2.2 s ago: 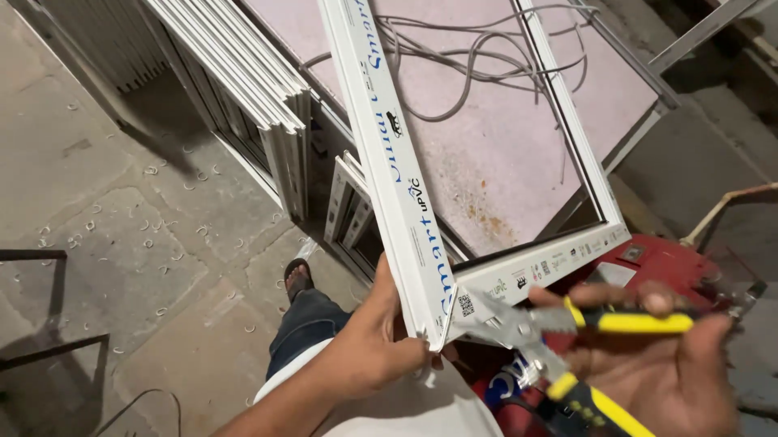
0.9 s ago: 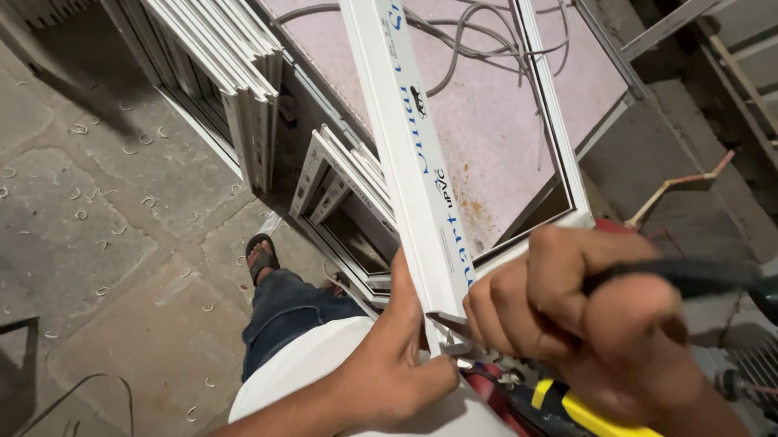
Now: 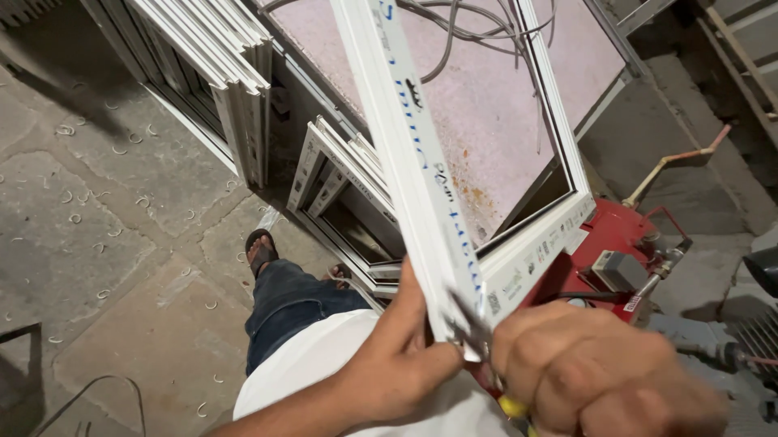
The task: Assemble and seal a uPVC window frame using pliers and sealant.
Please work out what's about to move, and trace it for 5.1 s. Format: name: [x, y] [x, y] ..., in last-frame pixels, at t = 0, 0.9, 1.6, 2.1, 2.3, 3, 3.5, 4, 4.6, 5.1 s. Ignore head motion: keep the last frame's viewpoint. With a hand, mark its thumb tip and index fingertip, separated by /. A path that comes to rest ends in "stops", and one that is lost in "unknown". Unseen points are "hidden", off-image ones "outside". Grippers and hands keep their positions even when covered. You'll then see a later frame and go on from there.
yellow and black cutting pliers: [511, 382] [579, 357] [548, 351] [506, 356] [502, 358] [520, 356] [517, 355] [488, 354] [505, 359] [481, 365]
left hand: [461, 347]/[453, 238] [469, 354]/[447, 229] [466, 348]/[446, 227] [464, 346]/[443, 228] [460, 345]/[443, 226] [464, 350]/[439, 228] [437, 341]/[446, 226] [461, 341]/[450, 227] [461, 352]/[446, 224] [451, 345]/[447, 229]
right hand: [561, 401]/[604, 413] [651, 271]/[600, 320] [642, 340]/[595, 372] [641, 397]/[623, 412] [637, 413]/[619, 434] [565, 418]/[651, 401] [538, 383]/[637, 367] [524, 381]/[618, 376] [537, 400]/[627, 379] outside/[611, 436]

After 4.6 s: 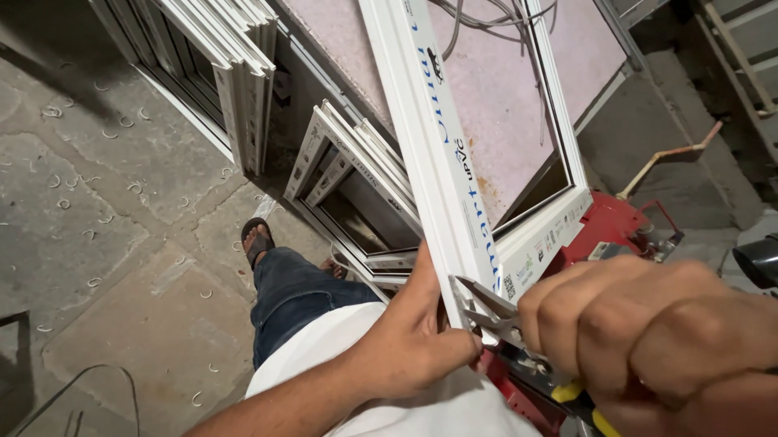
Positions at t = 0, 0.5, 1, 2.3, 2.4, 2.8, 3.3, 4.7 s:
white uPVC window frame: [433, 107] [427, 107] [429, 114] [421, 119] [422, 115] stops
yellow and black cutting pliers: [535, 352] [507, 358] [522, 360] [517, 360] [515, 363] [541, 351] [518, 333] [519, 313]
grey sealing strip: hidden hidden hidden [450, 364] [449, 362] [446, 359] [449, 362] [445, 344]
left hand: [471, 344]/[457, 214] [461, 337]/[458, 219] [468, 337]/[462, 222] [440, 274]/[451, 230] [439, 279]/[453, 227] [434, 314]/[441, 212] [438, 305]/[434, 211] [446, 311]/[454, 235]
right hand: [571, 395]/[664, 374] [662, 434]/[640, 432] outside/[651, 433] [572, 347]/[615, 371] [570, 354]/[640, 356] [574, 397]/[658, 390] [663, 331]/[558, 335] [544, 336]/[620, 332]

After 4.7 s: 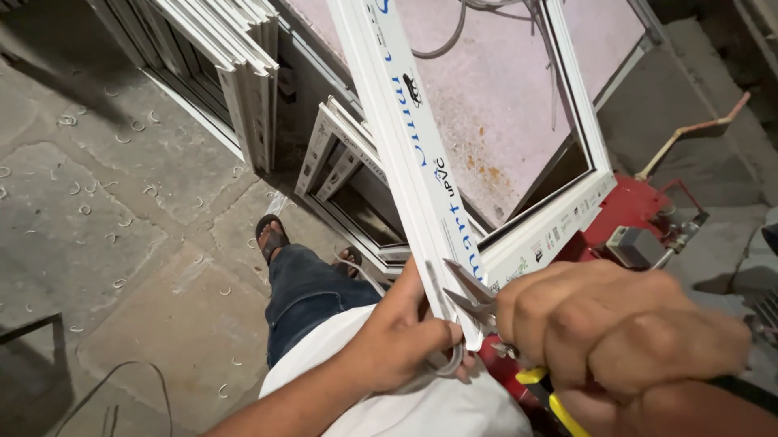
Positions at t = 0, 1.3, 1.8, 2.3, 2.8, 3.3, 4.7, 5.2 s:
white uPVC window frame: [413, 127] [422, 132] [420, 131] [418, 131] [418, 141] [420, 124] [449, 117] [449, 120]
yellow and black cutting pliers: [517, 352] [520, 382] [526, 388] [508, 380] [536, 372] [600, 381] [480, 413] [520, 403]
grey sealing strip: [452, 364] [456, 366] [457, 368] [452, 368] [460, 377] [459, 367] [461, 354] [505, 370]
left hand: [452, 331]/[458, 249] [445, 285]/[465, 257] [441, 282]/[458, 248] [434, 271]/[461, 247] [430, 270]/[457, 238] [443, 306]/[461, 242] [461, 339]/[494, 271] [489, 336]/[491, 257]
right hand: [544, 377]/[623, 377] [538, 411]/[615, 420] [736, 395]/[632, 399] [521, 416]/[593, 428] [615, 316]/[570, 347] outside/[743, 364] [487, 346]/[494, 341] [531, 350]/[532, 335]

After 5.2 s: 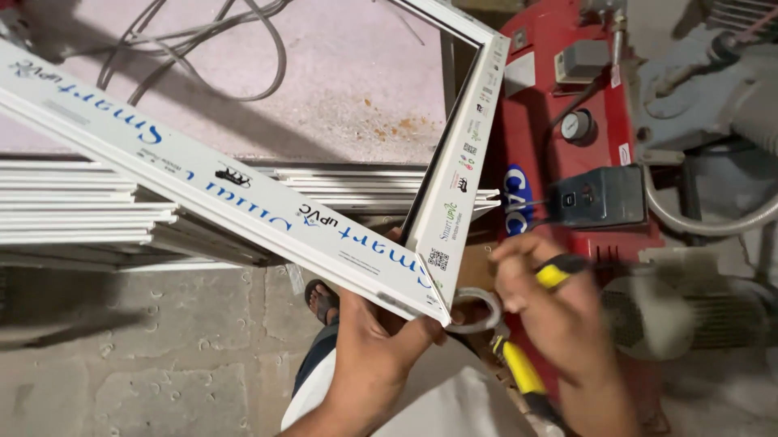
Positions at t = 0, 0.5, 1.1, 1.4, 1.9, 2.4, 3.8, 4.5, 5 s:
white uPVC window frame: [243, 192] [263, 197] [271, 202] [276, 204] [276, 207] [280, 209] [268, 203] [271, 206] [275, 208]
yellow and black cutting pliers: [517, 334] [565, 357] [533, 346] [534, 353] [534, 351] [535, 333] [542, 341] [547, 339] [546, 363]
left hand: [437, 316]/[393, 243] [415, 302]/[411, 235] [412, 291]/[413, 238] [415, 300]/[417, 233] [428, 301]/[413, 226] [428, 301]/[420, 229] [425, 313]/[420, 228] [422, 310]/[420, 240] [432, 302]/[425, 230]
right hand: [492, 281]/[488, 265] [676, 236]/[631, 306] [623, 240]/[586, 286] [642, 264]/[593, 302] [632, 249]/[593, 294] [609, 231]/[581, 276] [595, 228]/[573, 279] [603, 224]/[577, 277] [652, 251]/[603, 301]

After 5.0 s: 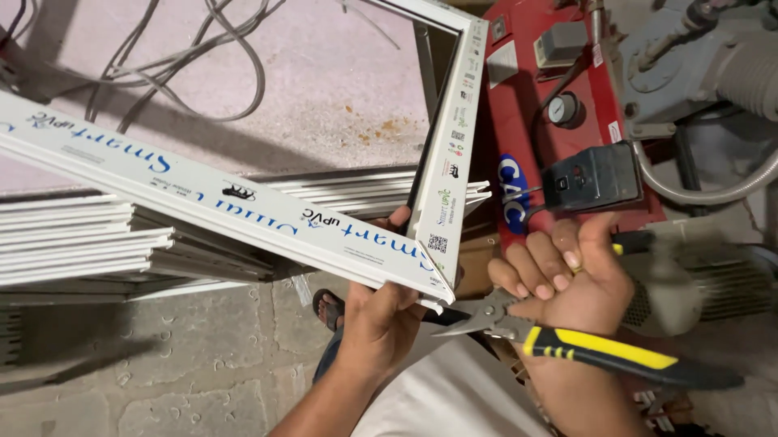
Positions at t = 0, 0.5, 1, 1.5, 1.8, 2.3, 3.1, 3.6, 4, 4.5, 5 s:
white uPVC window frame: [249, 204] [255, 204] [247, 207] [232, 217] [206, 224] [206, 234] [226, 232] [218, 231] [209, 231] [232, 217] [262, 212]
yellow and black cutting pliers: [529, 330] [514, 326] [582, 357] [432, 147] [315, 121] stops
grey sealing strip: hidden hidden hidden hidden hidden [415, 342] [444, 336] [461, 333] [422, 309] [416, 318] [449, 295]
left hand: [410, 280]/[402, 213] [416, 286]/[411, 218] [405, 288]/[405, 220] [387, 307]/[371, 227] [380, 320]/[357, 239] [382, 327]/[368, 245] [416, 326]/[386, 243] [397, 326]/[378, 245] [375, 298]/[358, 263] [387, 290]/[361, 254] [417, 276]/[392, 248]
right hand: [621, 209]/[578, 263] [573, 222]/[551, 263] [683, 258]/[638, 298] [397, 89]/[419, 79] [347, 133]/[340, 110] [420, 337]/[425, 311] [447, 340]/[456, 348] [464, 323]/[460, 302] [389, 297]/[369, 269] [420, 313]/[424, 292] [459, 300]/[463, 297]

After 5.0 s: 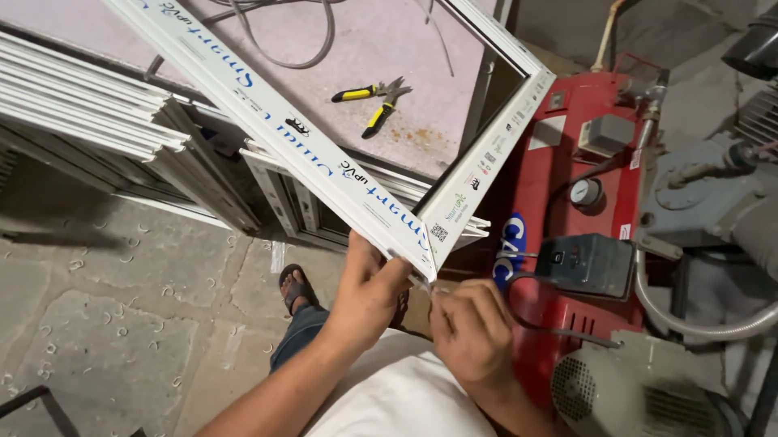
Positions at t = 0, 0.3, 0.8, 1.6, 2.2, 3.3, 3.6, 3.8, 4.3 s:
white uPVC window frame: [300, 138] [305, 142] [283, 138] [236, 175] [243, 171] [245, 175] [255, 170] [261, 169] [252, 166]
grey sealing strip: [428, 286] [426, 308] [385, 296] [331, 280] [348, 287] [350, 270] [340, 257] [334, 262] [322, 239]
left hand: [407, 259]/[395, 227] [406, 255]/[395, 229] [364, 244]/[362, 224] [319, 261]/[327, 252] [312, 250]/[318, 247] [236, 180]/[236, 181] [252, 190]/[246, 185] [305, 239]/[302, 235] [198, 145]/[199, 144]
right hand: [434, 297]/[441, 293] [418, 321]/[438, 301] [419, 202]/[401, 192] [377, 221]/[363, 211] [379, 221]/[366, 209] [378, 226]/[368, 215] [381, 224]/[371, 212] stops

